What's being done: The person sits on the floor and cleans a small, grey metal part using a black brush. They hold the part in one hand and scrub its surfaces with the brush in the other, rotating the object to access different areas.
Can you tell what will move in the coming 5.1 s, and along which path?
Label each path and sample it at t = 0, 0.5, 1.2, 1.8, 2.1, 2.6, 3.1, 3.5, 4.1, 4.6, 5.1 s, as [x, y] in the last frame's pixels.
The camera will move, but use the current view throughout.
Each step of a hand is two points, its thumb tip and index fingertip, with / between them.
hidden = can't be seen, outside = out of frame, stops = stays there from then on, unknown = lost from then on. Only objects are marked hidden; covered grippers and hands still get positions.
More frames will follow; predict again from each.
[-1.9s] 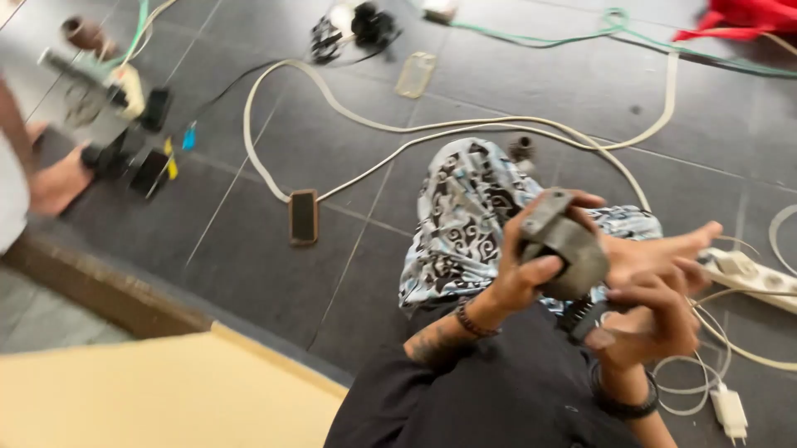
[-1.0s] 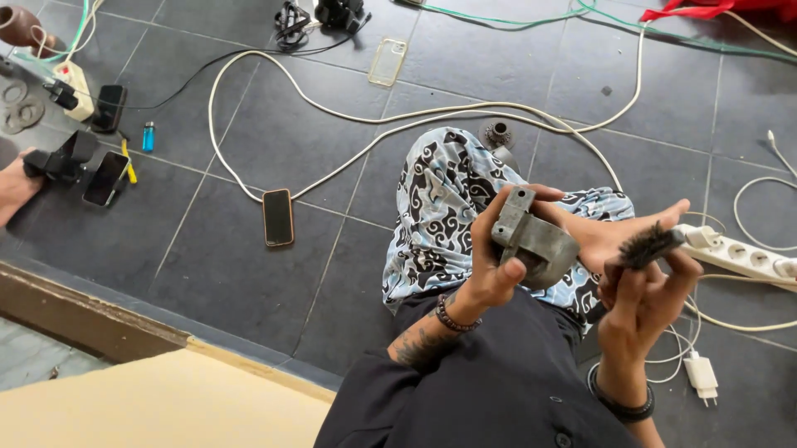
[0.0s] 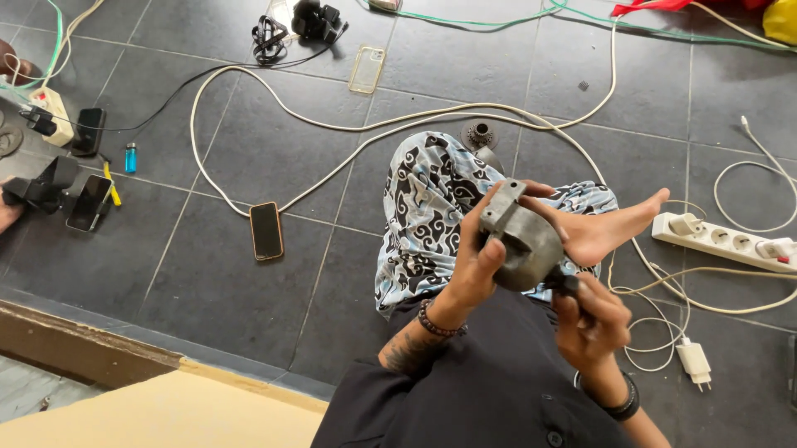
grey metal housing part: [522, 239] [522, 238] [508, 235] [511, 238] [504, 232] [518, 238] [513, 224] [503, 226] [518, 235] [531, 241] [521, 233]
black cleaning brush: [567, 285] [561, 284] [559, 270] [560, 261] [540, 283] [565, 266] [535, 275] [518, 284] [531, 286] [551, 296] [532, 277]
left hand: [499, 245]/[545, 192] [515, 266]/[537, 188] [462, 240]/[522, 183] [474, 247]/[522, 187] [462, 240]/[511, 182] [488, 247]/[527, 189] [483, 233]/[514, 183] [472, 247]/[473, 173] [520, 279]/[511, 198] [543, 290]/[531, 206] [536, 276]/[518, 201]
right hand: [568, 298]/[583, 295] [553, 291]/[568, 283] [558, 284]/[577, 267] [569, 279]/[584, 264] [546, 299]/[561, 285] [570, 282]/[579, 263] [548, 288]/[555, 269] [530, 294]/[536, 282] [520, 288]/[511, 285] [524, 298]/[519, 285] [522, 281]/[506, 267]

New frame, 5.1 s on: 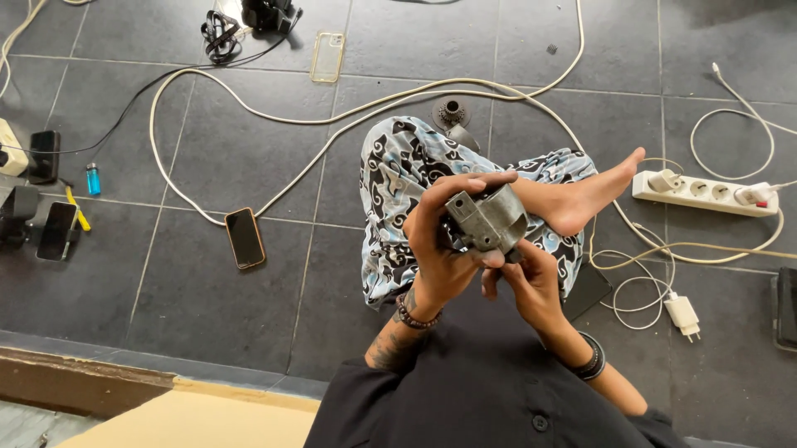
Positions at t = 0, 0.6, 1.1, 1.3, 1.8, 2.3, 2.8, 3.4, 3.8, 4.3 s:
grey metal housing part: [488, 220] [483, 220] [475, 219] [479, 221] [477, 220] [484, 224] [469, 223] [474, 228] [483, 231] [493, 239]
black cleaning brush: [513, 256] [507, 266] [505, 264] [507, 264] [506, 262] [520, 272] [490, 266] [549, 229] [527, 269] [550, 256]
left hand: [507, 265]/[483, 187] [500, 269]/[478, 186] [496, 269]/[473, 186] [503, 271]/[479, 185] [493, 266]/[475, 178] [494, 274]/[482, 183] [451, 261]/[463, 175] [426, 245]/[487, 175] [451, 258]/[495, 189] [476, 283]/[501, 197]
right hand: [504, 262]/[487, 249] [501, 272]/[487, 264] [500, 269]/[484, 263] [497, 265]/[485, 258] [500, 265]/[487, 261] [505, 277]/[493, 265] [494, 263]/[485, 271] [531, 256]/[532, 221] [528, 297]/[532, 247] [555, 281]/[545, 240]

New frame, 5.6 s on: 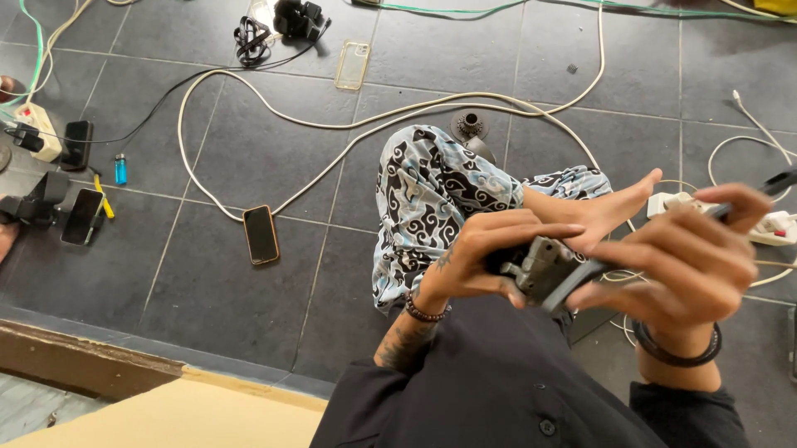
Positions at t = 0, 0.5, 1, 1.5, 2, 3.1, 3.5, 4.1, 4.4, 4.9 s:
grey metal housing part: [544, 269] [489, 227] [485, 215] [484, 222] [484, 217] [475, 223] [488, 218] [519, 219] [516, 238] [484, 221]
black cleaning brush: [603, 265] [565, 246] [545, 255] [566, 239] [547, 270] [554, 241] [522, 248] [562, 255] [559, 264] [530, 259]
left hand: [518, 308]/[569, 227] [438, 213]/[491, 145] [422, 183]/[466, 156] [422, 184]/[468, 164] [445, 210]/[464, 153] [484, 228]/[437, 156] [457, 192]/[474, 151] [506, 226]/[482, 172] [504, 260]/[485, 185] [468, 223]/[466, 189]
right hand: [563, 301]/[589, 244] [552, 276]/[557, 238] [524, 280]/[542, 248] [539, 255]/[559, 234] [531, 297]/[551, 262] [535, 259]/[552, 240] [516, 256]/[522, 234] [512, 280]/[551, 212] [514, 296]/[541, 229] [539, 283]/[545, 253]

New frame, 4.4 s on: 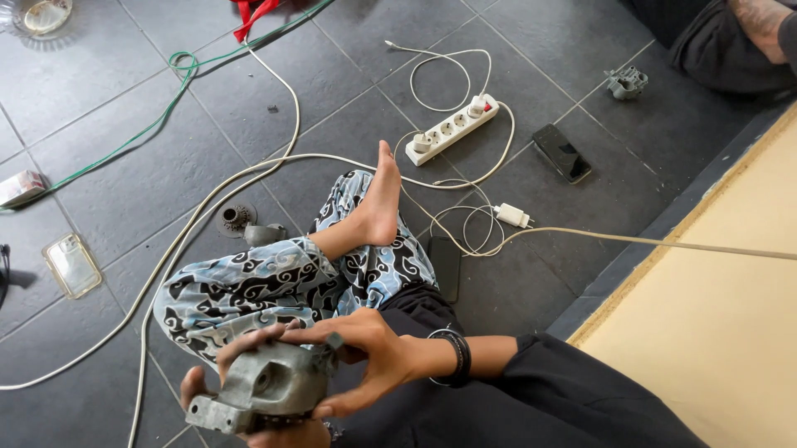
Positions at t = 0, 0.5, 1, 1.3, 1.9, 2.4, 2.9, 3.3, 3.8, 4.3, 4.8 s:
grey metal housing part: [264, 386] [234, 389] [224, 394] [244, 382] [240, 384] [229, 388] [245, 385] [246, 387] [252, 389] [269, 375] [268, 384]
black cleaning brush: [333, 346] [312, 361] [301, 365] [299, 365] [306, 362] [297, 383] [293, 379] [297, 388] [290, 400] [311, 369] [307, 368]
left hand: [255, 435]/[197, 369] [209, 421]/[194, 377] outside/[186, 385] [205, 414]/[229, 362] [196, 415]/[218, 361] [184, 423]/[197, 371] [203, 416]/[223, 361] [206, 418]/[222, 361] [223, 420]/[226, 364] [239, 396]/[257, 348] [237, 407]/[248, 353]
right hand: [321, 413]/[292, 338] [341, 366]/[316, 347] [333, 368]/[297, 361] [331, 371]/[300, 363] [339, 370]/[306, 360] [335, 381]/[301, 380] [333, 377]/[300, 376] [336, 382]/[301, 387] [336, 394]/[297, 395] [348, 372]/[315, 368] [342, 375]/[311, 363]

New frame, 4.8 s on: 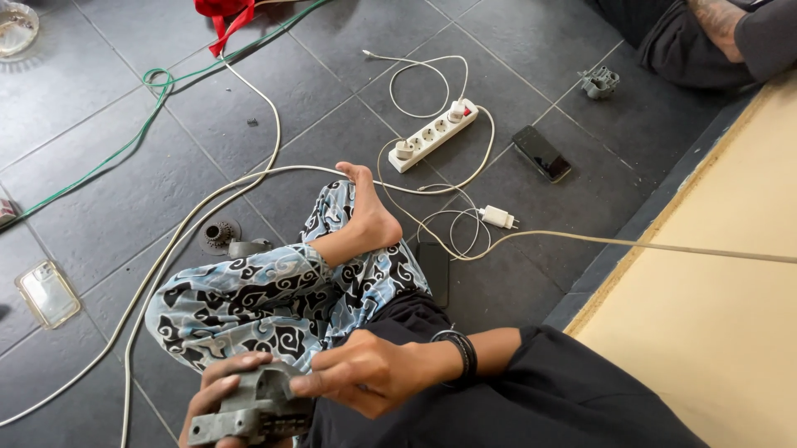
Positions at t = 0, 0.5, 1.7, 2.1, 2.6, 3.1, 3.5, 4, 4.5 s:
grey metal housing part: [257, 406] [232, 410] [250, 401] [251, 403] [250, 400] [259, 398] [251, 397] [248, 403] [237, 409]
black cleaning brush: [296, 386] [286, 406] [300, 382] [301, 383] [303, 379] [308, 378] [308, 385] [311, 376] [306, 398]
left hand: [225, 432]/[235, 374] [209, 433]/[200, 391] [225, 418]/[250, 365] [233, 418]/[251, 365] [229, 414]/[248, 364] [239, 416]/[254, 363] [230, 414]/[251, 361] [231, 426]/[245, 370] [200, 444]/[226, 377]
right hand: [333, 390]/[300, 381] [330, 398]/[291, 403] [331, 381]/[303, 380] [330, 382]/[303, 384] [333, 375]/[309, 376] [338, 379]/[314, 377] [337, 384]/[312, 381] [338, 377]/[316, 369] [340, 392]/[313, 389]

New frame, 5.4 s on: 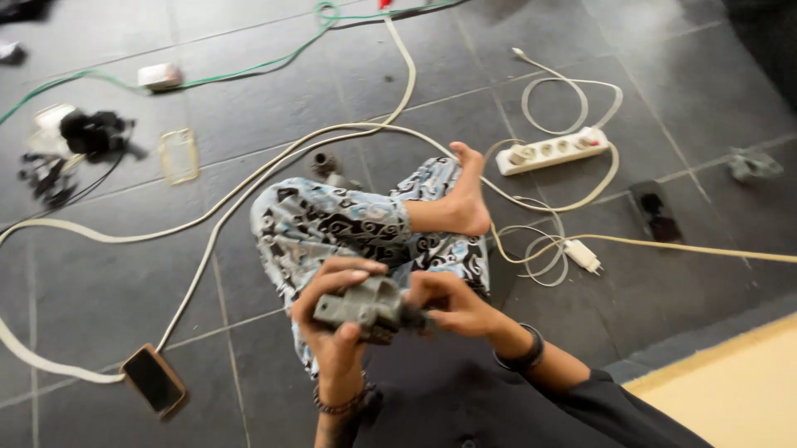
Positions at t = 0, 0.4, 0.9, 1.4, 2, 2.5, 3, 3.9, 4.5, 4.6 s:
black cleaning brush: [415, 317] [410, 326] [414, 331] [423, 336] [413, 325] [422, 332] [422, 322] [411, 317] [419, 317] [424, 324]
left hand: [354, 323]/[368, 276] [371, 341]/[371, 289] [369, 334]/[370, 286] [376, 341]/[379, 293] [375, 336]/[372, 286] [381, 344]/[379, 291] [378, 346]/[374, 293] [366, 352]/[362, 295] [378, 346]/[373, 290] [383, 344]/[378, 291]
right hand: [419, 313]/[421, 314] [426, 329]/[414, 325] [428, 332]/[421, 328] [441, 335]/[432, 328] [427, 329]/[426, 325] [439, 331]/[432, 326] [438, 321]/[430, 316] [422, 318]/[424, 313] [433, 318]/[428, 311] [438, 323]/[436, 314]

